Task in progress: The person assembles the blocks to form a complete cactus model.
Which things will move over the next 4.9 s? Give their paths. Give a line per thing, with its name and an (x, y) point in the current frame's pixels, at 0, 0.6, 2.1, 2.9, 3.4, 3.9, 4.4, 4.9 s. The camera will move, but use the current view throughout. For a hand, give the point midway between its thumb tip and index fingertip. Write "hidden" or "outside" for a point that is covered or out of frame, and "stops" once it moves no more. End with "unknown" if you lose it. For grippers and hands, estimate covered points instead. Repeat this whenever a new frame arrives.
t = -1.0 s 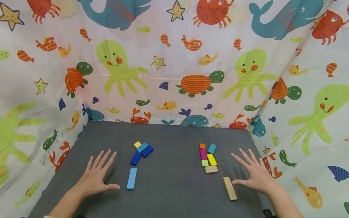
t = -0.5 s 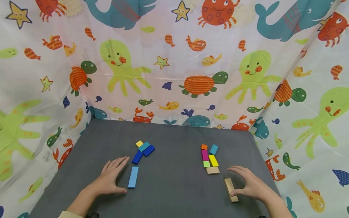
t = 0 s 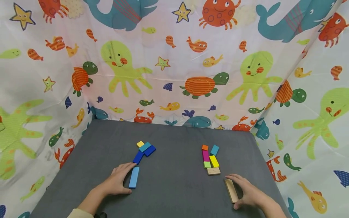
long light blue block: (134, 177) (135, 178) (167, 181) (178, 189) stops
long natural wood block: (232, 190) (232, 190) (231, 191) (231, 191) (230, 187) (215, 172) (204, 167) (195, 163)
left hand: (138, 176) (140, 176) (171, 179) (182, 188) (180, 188) stops
right hand: (229, 190) (230, 191) (229, 190) (230, 190) (227, 186) (214, 170) (204, 166) (194, 162)

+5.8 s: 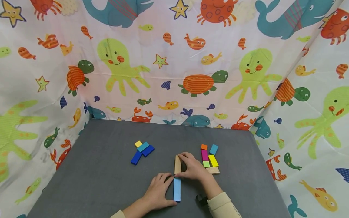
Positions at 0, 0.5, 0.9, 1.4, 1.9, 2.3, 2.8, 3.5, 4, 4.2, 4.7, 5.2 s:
left hand: (178, 189) (178, 189) (178, 188) (181, 189) (182, 191) (181, 182) (181, 176) stops
right hand: (178, 164) (176, 166) (177, 165) (178, 164) (178, 165) (180, 160) (188, 157) (207, 151) (210, 146) (209, 145) (206, 145) (205, 145)

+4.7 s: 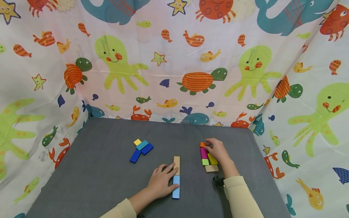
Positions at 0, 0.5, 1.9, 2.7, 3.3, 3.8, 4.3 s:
small orange block: (202, 145) (203, 144) (203, 141) (193, 141) (185, 145) (179, 149) (177, 152)
right hand: (206, 144) (204, 144) (204, 141) (194, 142) (186, 144) (181, 148) (178, 151)

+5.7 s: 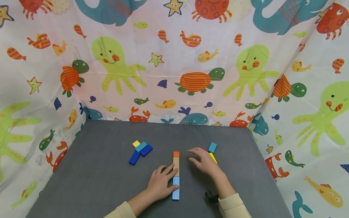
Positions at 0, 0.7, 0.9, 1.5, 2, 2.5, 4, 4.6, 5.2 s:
short natural wood block: (211, 168) (211, 168) (211, 168) (211, 168) (212, 170) (208, 165) (187, 161) stops
right hand: (190, 155) (204, 159) (206, 162) (211, 169) (211, 170) (208, 165) (187, 161) (184, 161) (187, 157)

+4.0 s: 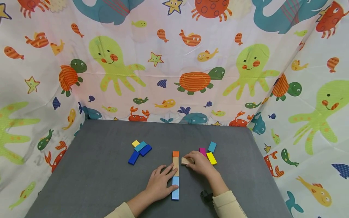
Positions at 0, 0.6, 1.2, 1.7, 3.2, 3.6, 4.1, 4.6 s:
yellow rectangular block: (212, 158) (212, 158) (212, 158) hidden (211, 158) (213, 159) (211, 156) (200, 153)
right hand: (186, 161) (184, 161) (187, 157) (195, 156) (211, 158) (212, 159) (210, 156) (200, 153)

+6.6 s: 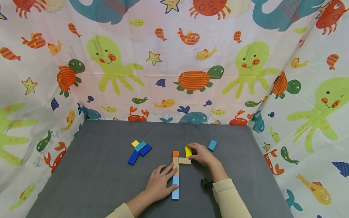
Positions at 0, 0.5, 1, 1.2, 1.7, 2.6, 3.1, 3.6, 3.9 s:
right hand: (189, 151) (189, 149) (196, 143) (200, 143) (209, 141) (214, 143) (212, 144) (212, 142) (209, 139)

